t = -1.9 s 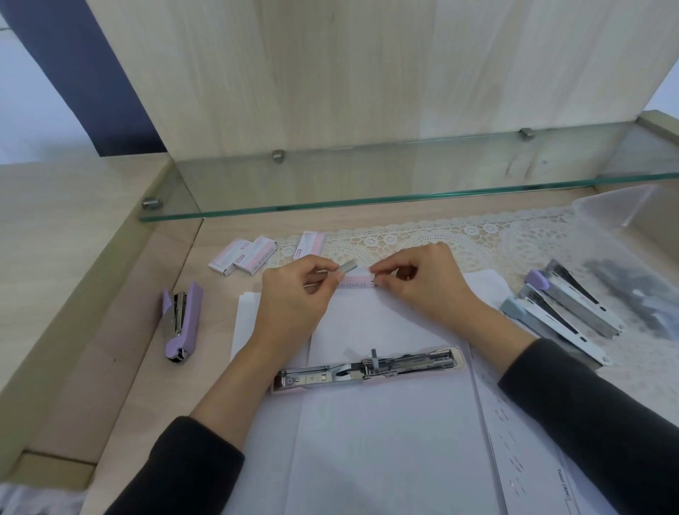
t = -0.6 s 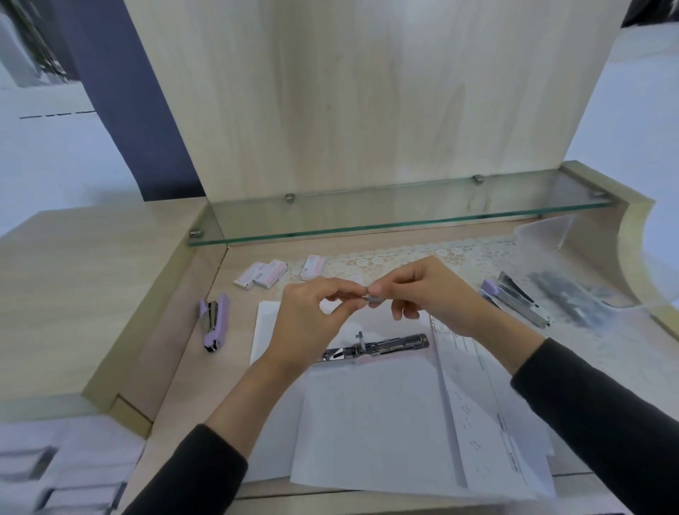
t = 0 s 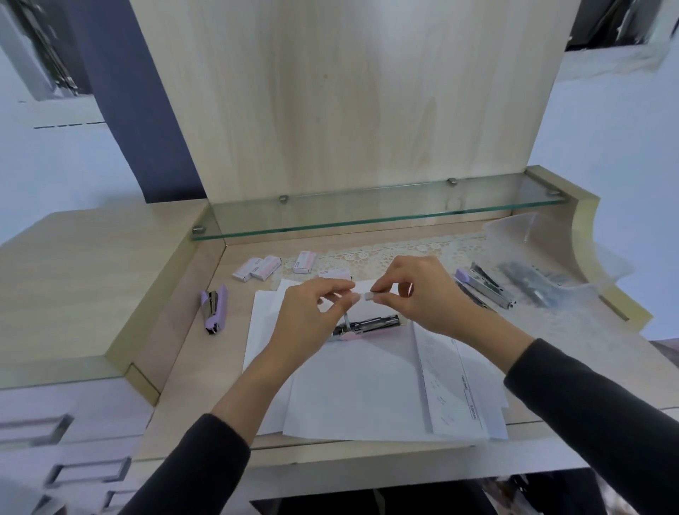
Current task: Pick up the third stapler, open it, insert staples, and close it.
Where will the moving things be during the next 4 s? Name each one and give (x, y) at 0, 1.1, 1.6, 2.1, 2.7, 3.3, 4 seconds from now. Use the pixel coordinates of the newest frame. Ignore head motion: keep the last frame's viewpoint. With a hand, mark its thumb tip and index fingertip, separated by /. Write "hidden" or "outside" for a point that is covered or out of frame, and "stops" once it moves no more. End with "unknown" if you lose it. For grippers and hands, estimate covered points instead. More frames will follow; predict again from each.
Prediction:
strip of staples: (365, 296) (364, 331) (364, 331) (365, 330) hidden hidden hidden
left hand: (357, 291)/(357, 282) (349, 338)/(343, 333) (350, 338)/(345, 330) (349, 337)/(343, 331) (348, 336)/(345, 329) (350, 335)/(347, 329) (352, 323)/(352, 323)
right hand: (368, 293)/(367, 290) (372, 327)/(369, 326) (372, 321)/(357, 323) (376, 322)/(366, 318) (375, 331)/(367, 324) (397, 336)/(392, 331) (392, 335)/(384, 327)

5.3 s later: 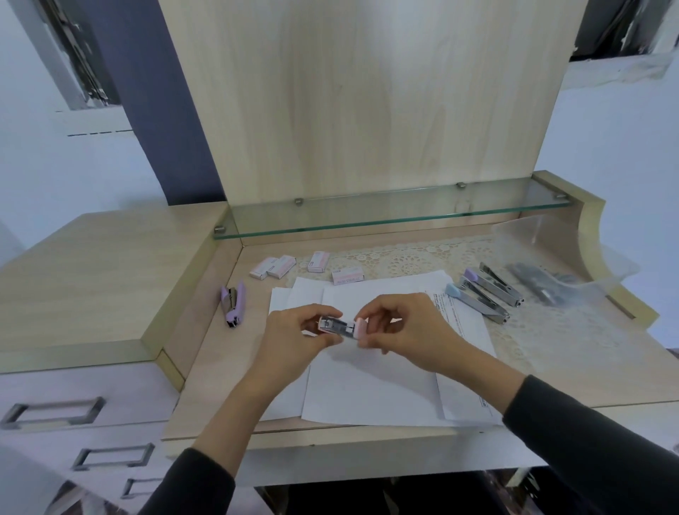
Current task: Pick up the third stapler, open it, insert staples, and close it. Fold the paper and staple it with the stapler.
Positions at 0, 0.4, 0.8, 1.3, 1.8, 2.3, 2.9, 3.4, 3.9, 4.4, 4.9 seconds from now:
pink stapler: (346, 328) (357, 340) (393, 327) (481, 316) (509, 314) (496, 312) (467, 284) (434, 289) (434, 293) (432, 294) (437, 296)
white paper sheet with folded printed edge: (387, 361) (387, 361) (387, 361) (383, 354) (396, 369) (389, 365) (354, 342) (348, 341) (347, 348) (343, 350) (339, 350)
left hand: (339, 340)/(343, 316) (321, 327)/(333, 301) (328, 309)/(338, 298) (418, 302)/(409, 288) (427, 304)/(423, 286) (400, 281)/(406, 272) (398, 246)/(402, 232) (396, 247)/(402, 234) (395, 253)/(403, 239) (392, 253)/(398, 239) (385, 254)/(393, 239)
right hand: (358, 342)/(355, 326) (348, 364)/(339, 315) (372, 345)/(376, 327) (453, 324)/(472, 312) (487, 331)/(496, 304) (470, 326)/(464, 303) (440, 265)/(430, 268) (410, 288)/(420, 291) (406, 287)/(433, 295) (406, 292)/(423, 289) (411, 297)/(423, 295)

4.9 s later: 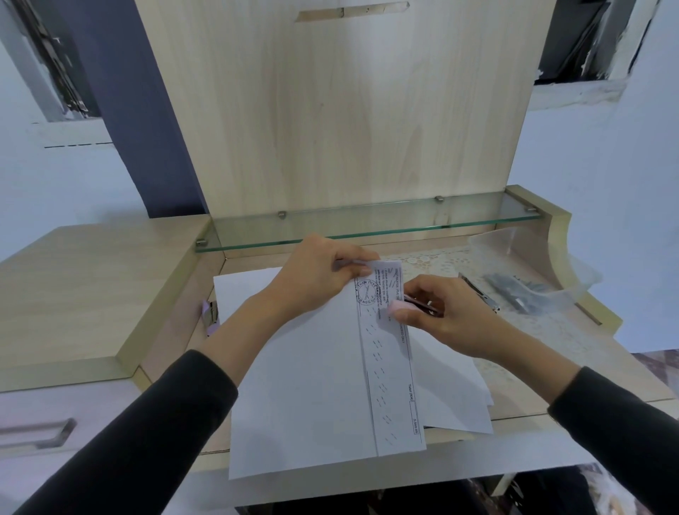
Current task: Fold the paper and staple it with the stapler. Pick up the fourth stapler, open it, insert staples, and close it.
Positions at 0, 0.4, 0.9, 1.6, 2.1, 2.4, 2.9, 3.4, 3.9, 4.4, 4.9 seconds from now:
pink stapler: (414, 307) (412, 310) (411, 309) (469, 313) (435, 298) (443, 294) (445, 300) stops
purple stapler: (209, 314) (209, 314) (209, 314) (209, 314) (209, 314) (209, 314) (220, 315) (240, 305) (330, 315) (345, 335) (347, 336)
white paper sheet with folded printed edge: (320, 362) (317, 366) (325, 366) (339, 371) (357, 357) stops
left hand: (365, 266)/(372, 251) (362, 269)/(371, 256) (370, 270)/(377, 257) (386, 291)/(392, 276) (378, 286)/(378, 276) (294, 290)/(298, 285) (226, 317)/(215, 324) (238, 311)/(241, 310) (336, 328)/(322, 290) (342, 307)/(344, 291) (339, 312)/(342, 306)
right hand: (389, 308)/(402, 305) (387, 311)/(398, 307) (389, 307)/(413, 310) (465, 325)/(450, 311) (433, 301)/(442, 303) (428, 304)/(441, 289) (383, 333)/(383, 309) (382, 335)/(385, 313) (345, 300)/(347, 310) (355, 323)/(351, 313) (356, 325)/(346, 317)

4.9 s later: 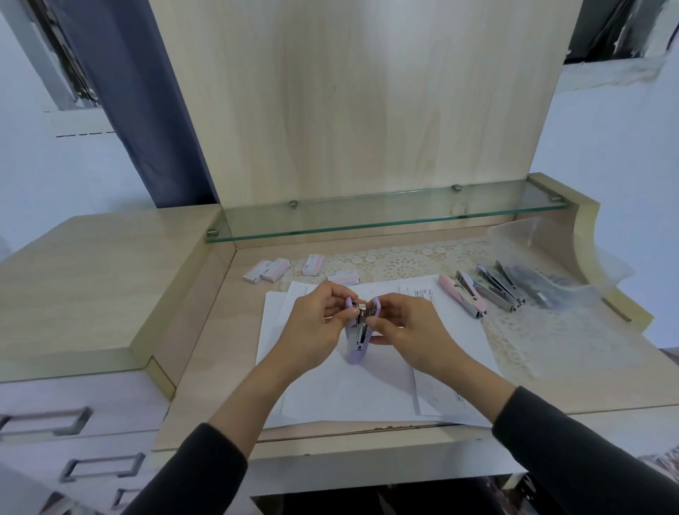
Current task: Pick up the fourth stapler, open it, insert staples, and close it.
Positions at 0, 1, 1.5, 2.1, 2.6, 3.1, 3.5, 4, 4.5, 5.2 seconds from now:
purple stapler: (361, 330) (366, 337) (383, 331) (381, 336) (378, 335) (374, 333) (372, 338) (365, 338) (370, 331) (363, 333)
left hand: (353, 305)/(356, 299) (327, 338)/(328, 327) (385, 339)/(408, 333) (376, 335)/(391, 334) (389, 337)/(384, 329) (368, 334)/(363, 308) (358, 340)/(356, 331) (354, 342)/(353, 330) (349, 335)/(352, 327) (346, 333)/(352, 327)
right hand: (370, 319)/(360, 311) (414, 337)/(406, 327) (404, 339)/(409, 329) (401, 340)/(403, 330) (403, 341)/(405, 332) (405, 339)/(405, 330) (409, 334)/(407, 331) (384, 335)/(401, 330) (399, 327)/(389, 320) (389, 340)/(388, 335)

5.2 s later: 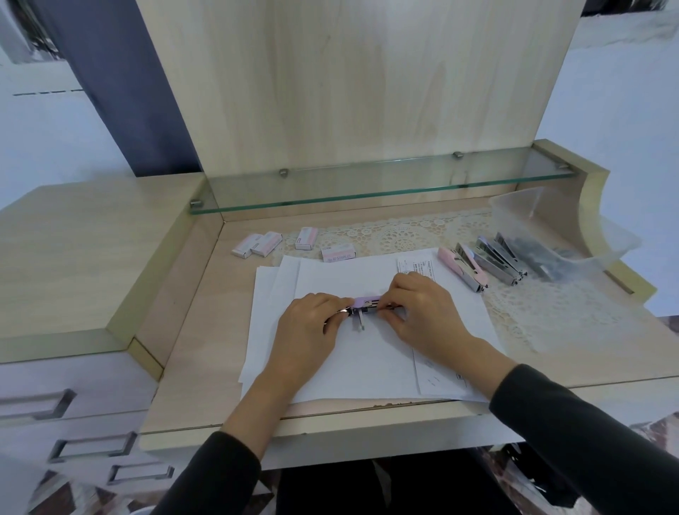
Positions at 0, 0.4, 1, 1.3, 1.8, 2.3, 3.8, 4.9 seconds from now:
left hand: (342, 309)/(349, 302) (343, 309)/(349, 301) (346, 315)/(346, 302) (343, 307)/(349, 296) (327, 256)/(333, 255) (339, 252)/(323, 234) (327, 262)/(321, 249) (327, 262)/(321, 249)
right hand: (387, 315)/(387, 311) (387, 314)/(386, 311) (474, 246)/(475, 239) (557, 226)/(554, 228) (479, 204)/(478, 203) (357, 252)/(350, 238) (354, 249)/(361, 255) (353, 250)/(360, 250)

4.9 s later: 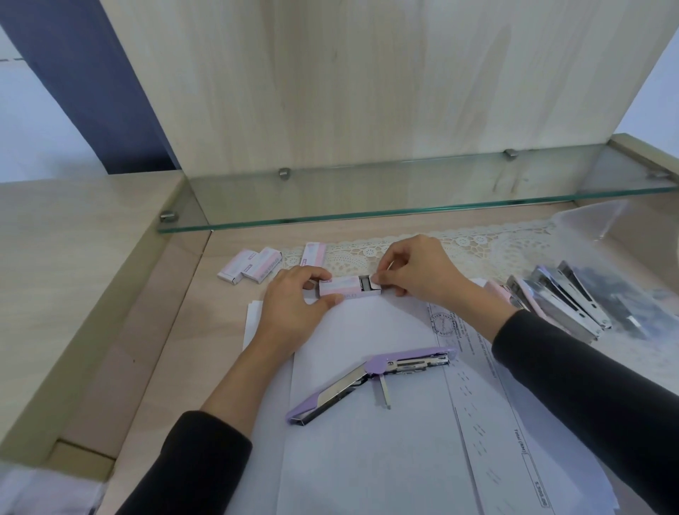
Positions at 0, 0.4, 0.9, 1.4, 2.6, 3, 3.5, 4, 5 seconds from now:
purple stapler: (368, 373) (368, 373) (368, 373) (368, 373) (388, 372) (388, 368) (388, 367) (389, 371) (390, 375)
strip of staples: (369, 282) (366, 283) (360, 278) (382, 273) (430, 350) (417, 358) (405, 365) (402, 368) hidden
left hand: (338, 293)/(330, 274) (338, 294)/(331, 273) (336, 291)/(326, 270) (323, 279)/(320, 265) (373, 371)/(375, 355) (386, 364)/(379, 345) (379, 381)/(368, 366) (384, 378)/(371, 366) (383, 376)/(371, 362)
right hand: (372, 279)/(380, 278) (365, 281)/(373, 278) (361, 277)/(359, 278) (389, 281)/(380, 275) (432, 358)/(424, 346) (428, 362)/(422, 361) (422, 360)/(411, 362) (415, 365)/(406, 368) (421, 371)/(409, 371)

